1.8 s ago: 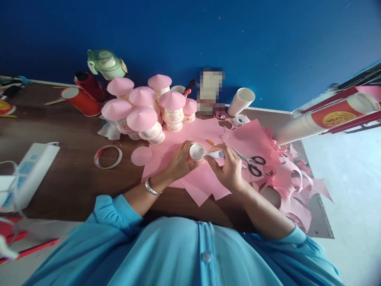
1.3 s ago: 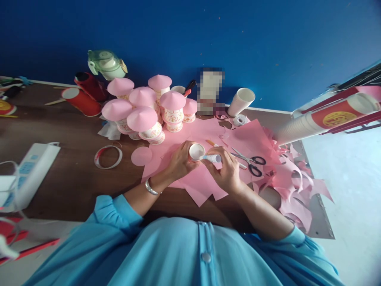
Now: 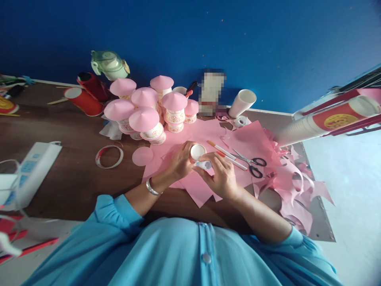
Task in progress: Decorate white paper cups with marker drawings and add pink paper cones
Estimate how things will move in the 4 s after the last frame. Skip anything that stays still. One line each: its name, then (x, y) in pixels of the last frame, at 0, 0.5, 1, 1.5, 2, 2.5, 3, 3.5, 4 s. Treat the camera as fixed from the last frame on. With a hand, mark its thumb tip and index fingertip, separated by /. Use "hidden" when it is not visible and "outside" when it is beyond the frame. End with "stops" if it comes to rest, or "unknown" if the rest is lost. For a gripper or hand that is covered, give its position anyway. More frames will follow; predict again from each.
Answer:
white glue tube: (203, 164) (222, 141) (212, 143) (203, 143) (200, 139) (206, 133) (208, 132) (211, 132) (212, 133)
left hand: (197, 158)/(198, 150) (199, 161)/(202, 144) (200, 159)/(200, 147) stops
right hand: (196, 164)/(199, 163) (215, 142)/(217, 142) (204, 145)/(207, 145) (196, 144)/(199, 143) (194, 140)/(198, 141) (196, 134)/(206, 138) (197, 133)/(206, 136) (199, 133)/(208, 137) (201, 134)/(210, 138)

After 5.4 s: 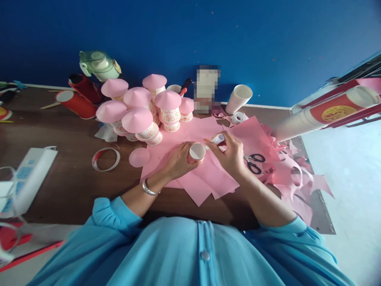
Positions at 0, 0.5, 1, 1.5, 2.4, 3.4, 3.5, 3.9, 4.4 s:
white glue tube: (217, 140) (218, 145) (217, 149) (215, 156) (224, 148) (204, 160) stops
left hand: (197, 157)/(198, 147) (197, 157)/(198, 148) (197, 158)/(198, 148) (196, 158)/(198, 148) (199, 159)/(198, 145) (206, 165)/(206, 152) (206, 166)/(206, 153) (207, 168)/(207, 156) (208, 168)/(209, 159)
right hand: (207, 140)/(214, 144) (208, 146)/(214, 147) (207, 151)/(212, 151) (206, 156)/(209, 154) (220, 150)/(221, 147) (217, 162)/(211, 154) (215, 166)/(212, 154) (214, 170)/(215, 161) (218, 169)/(209, 160)

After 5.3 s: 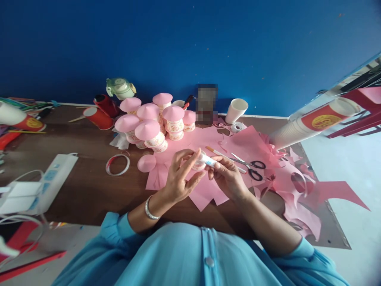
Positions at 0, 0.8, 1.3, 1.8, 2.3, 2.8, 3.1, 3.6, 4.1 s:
white glue tube: (208, 160) (214, 160) (224, 148) (226, 137) (223, 131) (214, 124) (206, 116) (213, 116) (217, 149)
small translucent glue cap: hidden hidden hidden hidden hidden (196, 142) (191, 150) (187, 148) (197, 147)
left hand: (202, 171)/(203, 149) (200, 177)/(202, 156) (166, 163)/(173, 153) (165, 164)/(171, 154) (185, 153)/(187, 141) (202, 146)/(199, 139) (195, 153)/(191, 149) (190, 152)/(189, 147) (199, 150)/(203, 140)
right hand: (214, 164)/(210, 163) (223, 162)/(216, 166) (231, 153)/(227, 148) (231, 142)/(226, 134) (223, 135)/(223, 131) (215, 132)/(211, 126) (211, 118)/(208, 112) (216, 121)/(214, 115) (224, 152)/(218, 147)

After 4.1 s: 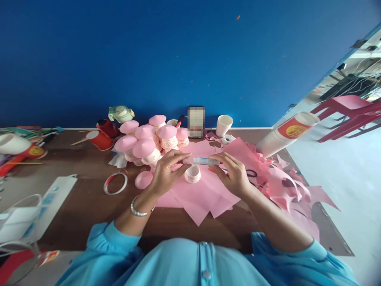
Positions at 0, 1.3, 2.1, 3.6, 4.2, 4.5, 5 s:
white glue tube: (205, 161) (222, 154) stops
pink paper cone: (143, 180) (145, 180) (161, 185) (194, 168) (194, 168) stops
left hand: (190, 164)/(193, 155) (147, 186)/(146, 168) (164, 188)/(165, 179) (190, 165)/(187, 161) (187, 166)/(184, 163) (183, 170)/(181, 162) (194, 182)/(190, 162)
right hand: (212, 164)/(206, 160) (224, 157)/(222, 149) (194, 187)/(192, 181) (201, 170)/(204, 178) (201, 171)/(204, 179) (200, 174)/(203, 180) (202, 174)/(205, 180)

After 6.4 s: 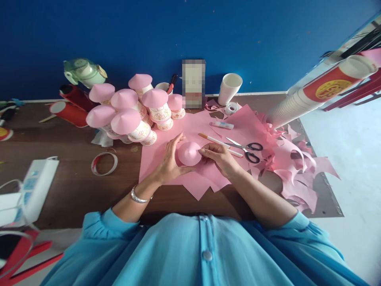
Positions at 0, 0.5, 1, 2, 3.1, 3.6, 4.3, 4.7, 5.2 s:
left hand: (195, 169)/(182, 133) (199, 164)/(204, 138) (199, 163)/(205, 140) (201, 158)/(204, 141) (167, 146)/(172, 135) (172, 157)/(169, 141) (174, 156)/(169, 145) (173, 157)/(163, 144) (193, 163)/(183, 135)
right hand: (198, 150)/(202, 156) (198, 150)/(202, 158) (198, 151)/(203, 158) (204, 145)/(205, 154) (207, 141)/(209, 150) (198, 144)/(193, 140) (198, 147)/(194, 144) stops

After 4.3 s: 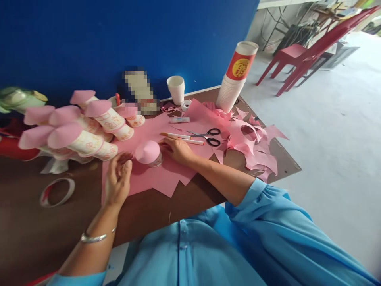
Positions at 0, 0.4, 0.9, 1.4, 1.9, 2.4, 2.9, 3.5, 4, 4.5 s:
left hand: (131, 161)/(127, 152) (130, 162)/(119, 152) (157, 164)/(140, 139) (159, 164)/(143, 143) (156, 164)/(147, 146) (158, 169)/(145, 144) (134, 159)/(128, 148) (142, 152)/(141, 161) (142, 153)/(139, 163) (142, 153)/(138, 163)
right hand: (161, 148)/(157, 146) (164, 149)/(157, 147) (164, 149)/(158, 147) (153, 149)/(148, 135) (139, 163)/(133, 139) (141, 163)/(137, 133) (146, 162)/(143, 133) (143, 164)/(141, 133) (144, 162)/(143, 133) (145, 160)/(144, 131)

